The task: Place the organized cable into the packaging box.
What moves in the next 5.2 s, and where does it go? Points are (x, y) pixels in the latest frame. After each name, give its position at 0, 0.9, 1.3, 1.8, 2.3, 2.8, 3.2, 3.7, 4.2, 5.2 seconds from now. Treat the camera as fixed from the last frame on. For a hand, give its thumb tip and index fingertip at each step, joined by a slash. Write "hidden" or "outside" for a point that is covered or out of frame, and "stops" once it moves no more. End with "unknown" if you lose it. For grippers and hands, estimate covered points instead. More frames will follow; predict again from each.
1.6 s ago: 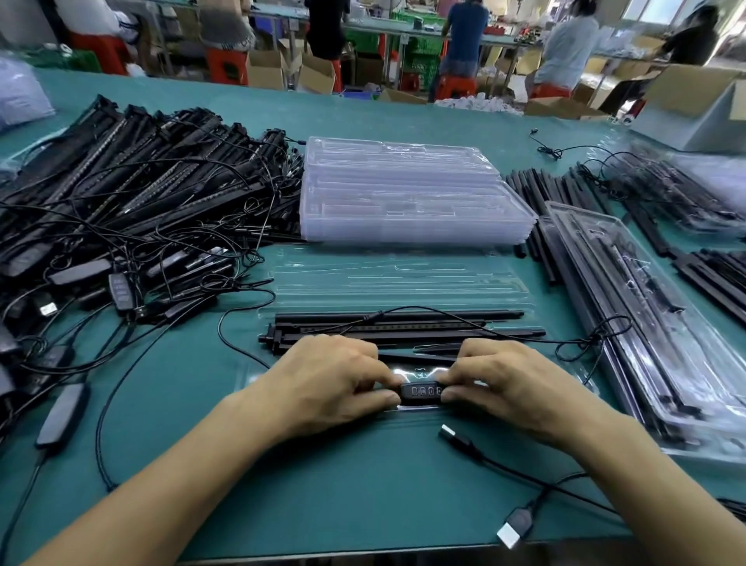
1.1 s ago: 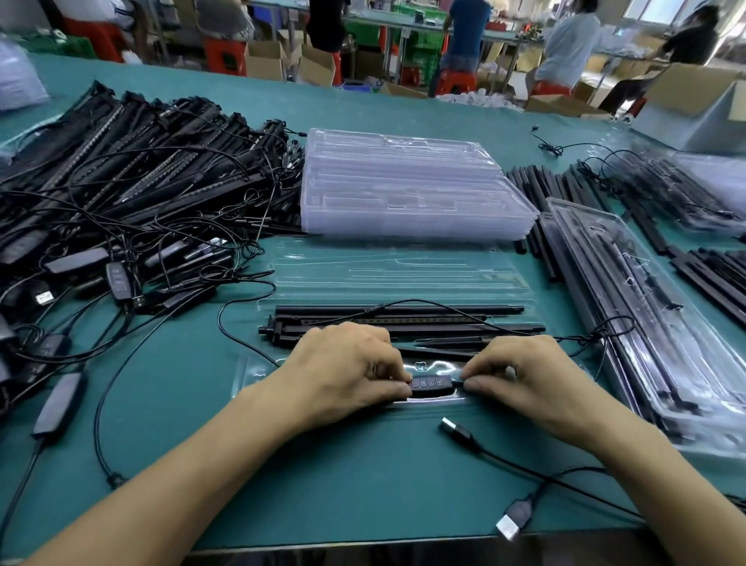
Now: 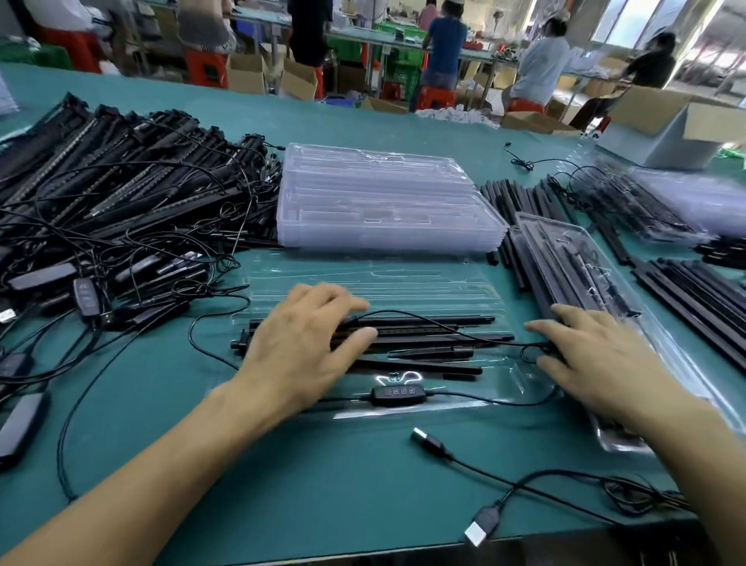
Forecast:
black USB cable with inline controller: (397, 394) (376, 393) (465, 366) (468, 375) (464, 374) (462, 373) (467, 369) (388, 393) (412, 388) (386, 392)
left hand: (375, 325)/(367, 306) (365, 354)/(367, 310) (484, 422)/(483, 402) (464, 376)/(457, 372) (460, 378)/(444, 379) (439, 377)/(428, 378) (470, 372)/(443, 383) (432, 323)/(398, 276) (435, 345)/(437, 331) (422, 350)/(428, 340)
right hand: (534, 352)/(524, 315) (464, 372)/(471, 372) (463, 362)/(474, 363) (493, 394)/(473, 365) (489, 413)/(468, 365) (478, 390)/(474, 359) (460, 405)/(455, 353) (465, 380)/(457, 364) (470, 372)/(468, 362) (483, 392)/(474, 362)

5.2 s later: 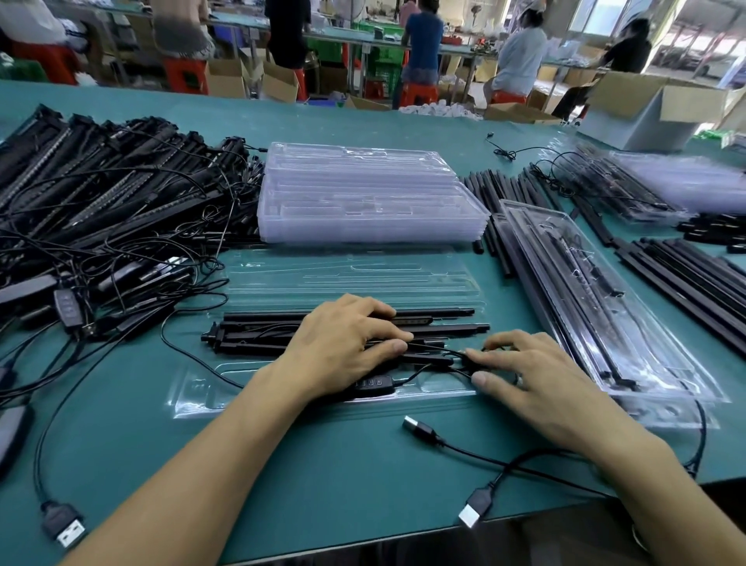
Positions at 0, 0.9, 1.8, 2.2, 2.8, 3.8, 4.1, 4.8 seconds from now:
black USB cable with inline controller: (375, 384) (447, 364) (450, 364) (448, 367) (458, 368) (470, 370) (465, 367) (450, 366)
left hand: (408, 340)/(415, 330) (436, 374)/(439, 343) (437, 373)/(437, 343) (438, 376)/(437, 342) (437, 369)/(451, 335) (447, 369)/(453, 345) (445, 367)/(462, 347) (441, 360)/(440, 347)
right hand: (471, 378)/(462, 349) (483, 370)/(467, 343) (469, 371)/(472, 374) (464, 381)/(468, 378) (480, 377)/(470, 368) (502, 365)/(496, 369) (476, 355)/(467, 360) (452, 370)/(439, 343)

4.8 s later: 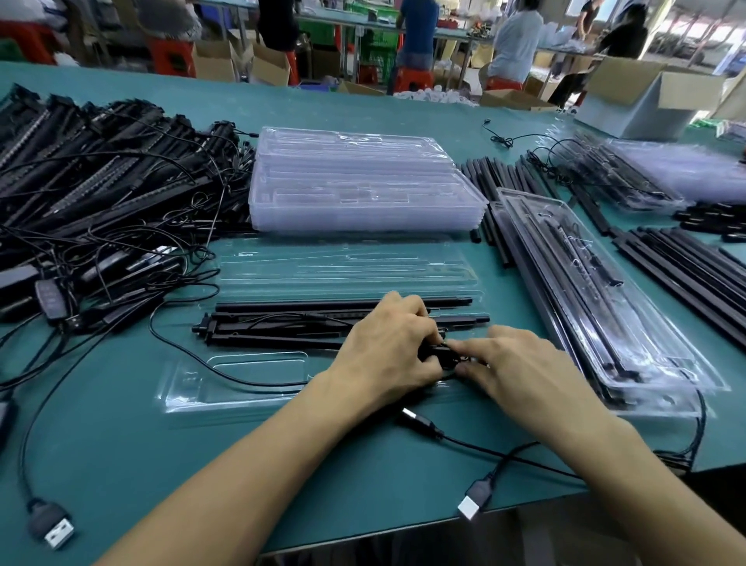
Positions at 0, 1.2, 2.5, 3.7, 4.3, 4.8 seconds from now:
black USB cable with inline controller: (448, 357) (364, 377) (364, 377) (364, 376) (364, 377) (379, 359)
left hand: (438, 351)/(437, 338) (119, 323)/(94, 364) (251, 344)/(227, 301) (355, 349)/(356, 330) (366, 343)/(356, 344) (366, 345)/(354, 348)
right hand: (449, 361)/(436, 334) (443, 361)/(436, 338) (445, 366)/(437, 346) (437, 356)/(437, 344) (440, 356)/(445, 348) (470, 335)/(469, 343)

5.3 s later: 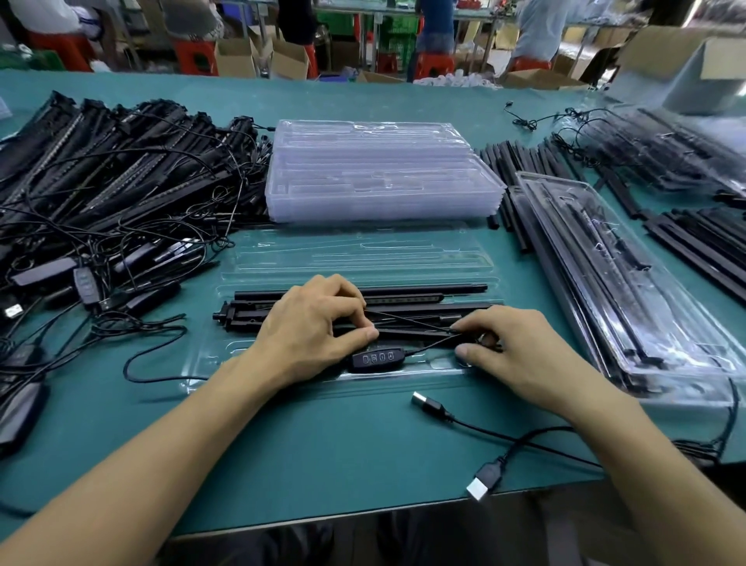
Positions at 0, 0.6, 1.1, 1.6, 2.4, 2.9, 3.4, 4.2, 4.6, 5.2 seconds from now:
black USB cable with inline controller: (378, 358) (388, 363) (402, 359) (411, 356) (419, 353) (450, 343) (454, 352) (435, 347) (410, 359) (404, 359)
left hand: (379, 332)/(365, 333) (390, 365)/(388, 352) (420, 344)/(422, 328) (423, 339)/(416, 333) (425, 334)/(421, 328) (444, 341)/(438, 323) (446, 340)/(464, 325) (432, 338)/(407, 323) (428, 334)/(406, 336) (426, 328)/(420, 309)
right hand: (453, 348)/(448, 329) (460, 350)/(456, 333) (495, 351)/(468, 345) (477, 359)/(461, 336) (482, 358)/(474, 342) (495, 350)/(495, 348) (478, 335)/(467, 334) (456, 349)/(456, 331) (491, 295)/(500, 296) (467, 352)/(464, 343)

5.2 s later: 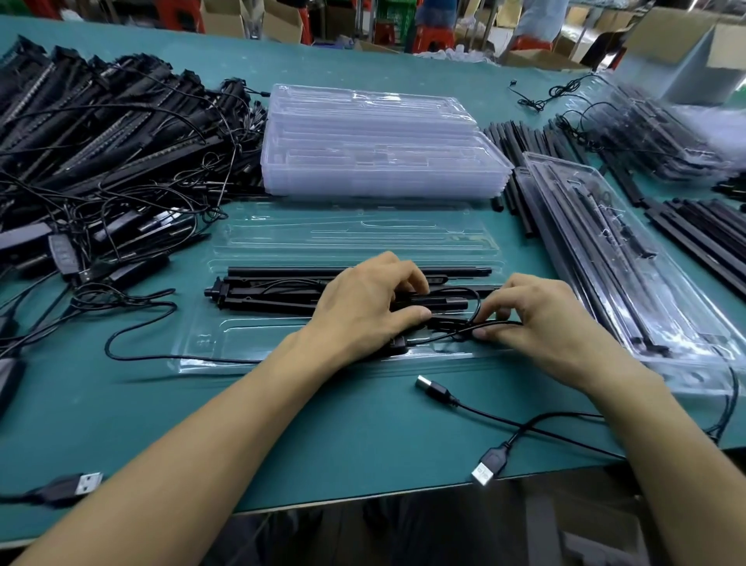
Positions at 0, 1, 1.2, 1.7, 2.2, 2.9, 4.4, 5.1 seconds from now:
black USB cable with inline controller: (408, 342) (461, 336) (466, 330) (463, 332) (463, 334) (475, 328) (465, 328) (378, 344)
left hand: (432, 310)/(427, 290) (467, 307)/(480, 271) (467, 327)/(470, 294) (459, 321)/(450, 288) (451, 334)/(454, 305) (471, 325)/(477, 292) (456, 324)/(462, 302) (321, 286)/(318, 283)
right hand: (472, 336)/(471, 327) (491, 346)/(474, 338) (483, 339)/(467, 292) (472, 326)/(477, 339) (485, 339)/(470, 332) (493, 334)/(504, 322) (480, 333)/(473, 327) (442, 337)/(460, 320)

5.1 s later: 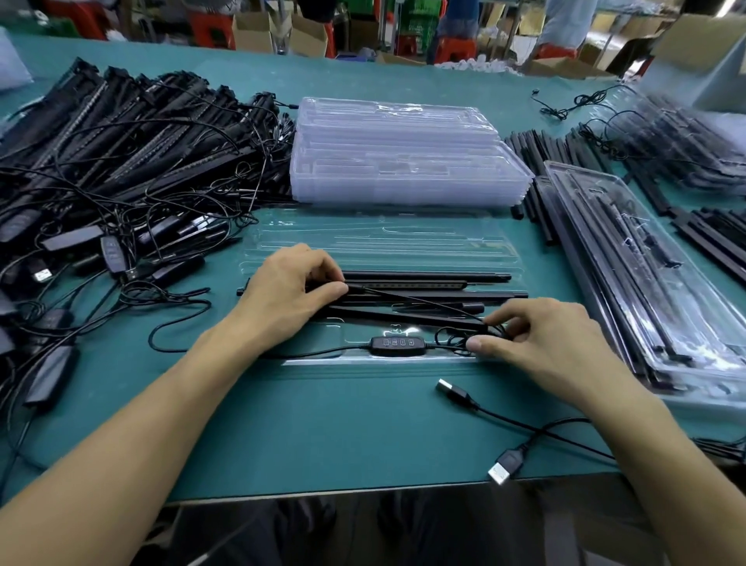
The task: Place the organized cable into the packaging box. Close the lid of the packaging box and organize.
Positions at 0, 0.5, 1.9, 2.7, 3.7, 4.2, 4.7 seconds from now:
black USB cable with inline controller: (397, 345) (479, 329) (485, 335) (466, 339) (471, 343) (474, 342) (480, 336)
clear plastic clamshell box: (382, 286) (382, 286) (397, 279) (387, 295) (384, 296) (377, 291) (376, 293)
left hand: (345, 289)/(341, 285) (488, 334)/(488, 311) (479, 321)/(492, 305) (413, 373)/(428, 336) (473, 362)/(470, 321) (493, 360)/(504, 313) (494, 363)/(500, 323)
right hand: (461, 340)/(479, 324) (468, 347)/(481, 329) (596, 200)/(544, 242) (548, 321)/(528, 308) (506, 348)/(502, 319) (505, 345)/(499, 317) (541, 337)/(498, 307)

